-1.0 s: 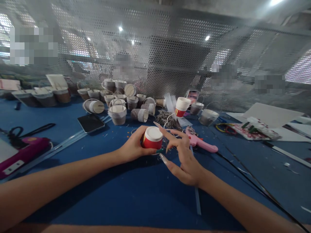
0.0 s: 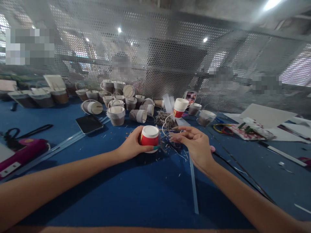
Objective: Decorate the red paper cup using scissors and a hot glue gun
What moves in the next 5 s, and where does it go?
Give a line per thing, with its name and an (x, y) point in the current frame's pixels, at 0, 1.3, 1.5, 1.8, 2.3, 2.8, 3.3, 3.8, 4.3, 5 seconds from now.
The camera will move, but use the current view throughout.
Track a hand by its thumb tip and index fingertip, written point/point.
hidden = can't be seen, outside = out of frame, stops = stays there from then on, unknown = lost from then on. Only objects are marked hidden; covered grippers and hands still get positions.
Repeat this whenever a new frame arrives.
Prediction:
thin twine string: (168, 131) (168, 131) (167, 131) (168, 124) (168, 124) (169, 125) (169, 125) (169, 126) (170, 133) (169, 142)
right hand: (175, 135)/(179, 128) (173, 142)/(178, 138) (173, 138)/(176, 135) (177, 106)/(178, 100) (163, 110)/(168, 110) (162, 112)/(164, 112) (160, 106)/(165, 105) (159, 109)/(162, 112) (146, 124)/(166, 135) (160, 134)/(159, 138)

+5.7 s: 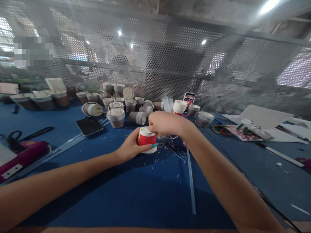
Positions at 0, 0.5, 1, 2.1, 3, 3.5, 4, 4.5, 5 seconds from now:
red paper cup: (147, 139) (148, 139) (145, 136) (145, 136) (146, 136) (141, 131) stops
thin twine string: (167, 138) (166, 131) (168, 125) (168, 132) (172, 132) (170, 134) (158, 134) (158, 136) (157, 137)
left hand: (152, 146)/(148, 134) (153, 146)/(149, 135) (150, 140)/(145, 130) (151, 141)/(147, 131) (151, 141)/(147, 130) (147, 139)/(141, 125) stops
right hand: (154, 130)/(157, 137) (148, 121)/(161, 129) (193, 79)/(195, 89) (179, 146)/(159, 143) (169, 107)/(173, 109) (164, 107)/(160, 98) (165, 149)/(161, 141) (161, 148)/(159, 140) (166, 147)/(168, 143)

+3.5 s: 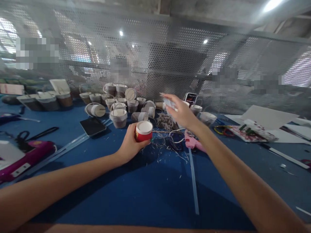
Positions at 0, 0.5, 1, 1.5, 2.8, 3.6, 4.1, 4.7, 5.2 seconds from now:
thin twine string: (173, 135) (160, 135) (160, 136) (160, 138) (160, 134) stops
right hand: (167, 108)/(162, 99) (168, 149)/(163, 142) (164, 148)/(161, 141) (168, 147)/(170, 144) (169, 135)/(168, 130) (164, 136)/(169, 135) (163, 140)/(166, 134) (170, 129)/(169, 128) (176, 124)/(167, 130)

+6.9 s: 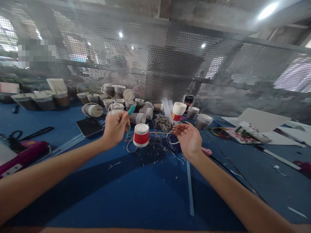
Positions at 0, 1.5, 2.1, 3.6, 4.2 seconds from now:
thin twine string: (158, 133) (151, 132) (158, 133) (160, 133) (161, 134)
left hand: (129, 113)/(126, 126) (134, 109)/(132, 121) (133, 111)/(133, 117) (130, 116)/(129, 103) (147, 140)/(142, 119)
right hand: (189, 122)/(184, 126) (157, 140)/(156, 123) (171, 124)/(173, 131) (175, 122)/(174, 120) (167, 128)/(167, 124)

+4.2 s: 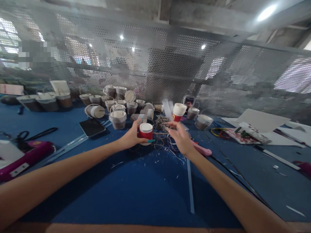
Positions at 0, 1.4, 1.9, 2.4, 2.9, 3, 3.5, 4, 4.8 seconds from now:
red paper cup: (146, 133) (148, 145) (148, 146) (146, 146) (146, 148) (146, 149) (145, 143) (142, 140) (145, 143)
left hand: (148, 140)/(143, 120) (142, 148)/(154, 134) (142, 149)/(154, 135) (136, 147)/(153, 137) (135, 152)/(154, 136) (135, 152)/(154, 137) (135, 142)/(152, 134) (135, 135)/(151, 135) (139, 144)/(152, 136)
right hand: (168, 129)/(167, 124) (169, 131)/(167, 132) (162, 139)/(163, 141) (168, 131)/(168, 135) (162, 131)/(165, 130) (163, 132)/(165, 131) (176, 128)/(176, 126) (169, 140)/(171, 131) (163, 135)/(165, 136)

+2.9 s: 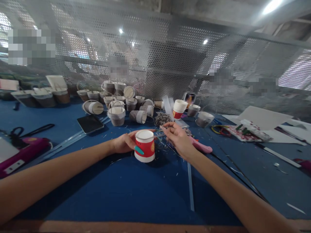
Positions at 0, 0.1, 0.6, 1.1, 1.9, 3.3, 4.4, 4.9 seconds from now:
red paper cup: (145, 146) (145, 146) (144, 140) (141, 137) (145, 141) (146, 139) (127, 119) (130, 121)
left hand: (133, 149)/(154, 133) (134, 149)/(154, 134) (134, 139)/(151, 131) (133, 132)/(151, 132) (138, 141)/(152, 132) (142, 142)/(152, 130) (131, 119)/(120, 113) (134, 121)/(124, 115)
right hand: (162, 128)/(165, 127) (163, 128)/(165, 127) (176, 125)/(177, 122) (169, 137)/(171, 127) (163, 131)/(165, 133) (164, 131)/(162, 139) (171, 124)/(177, 128) (170, 114)/(172, 110)

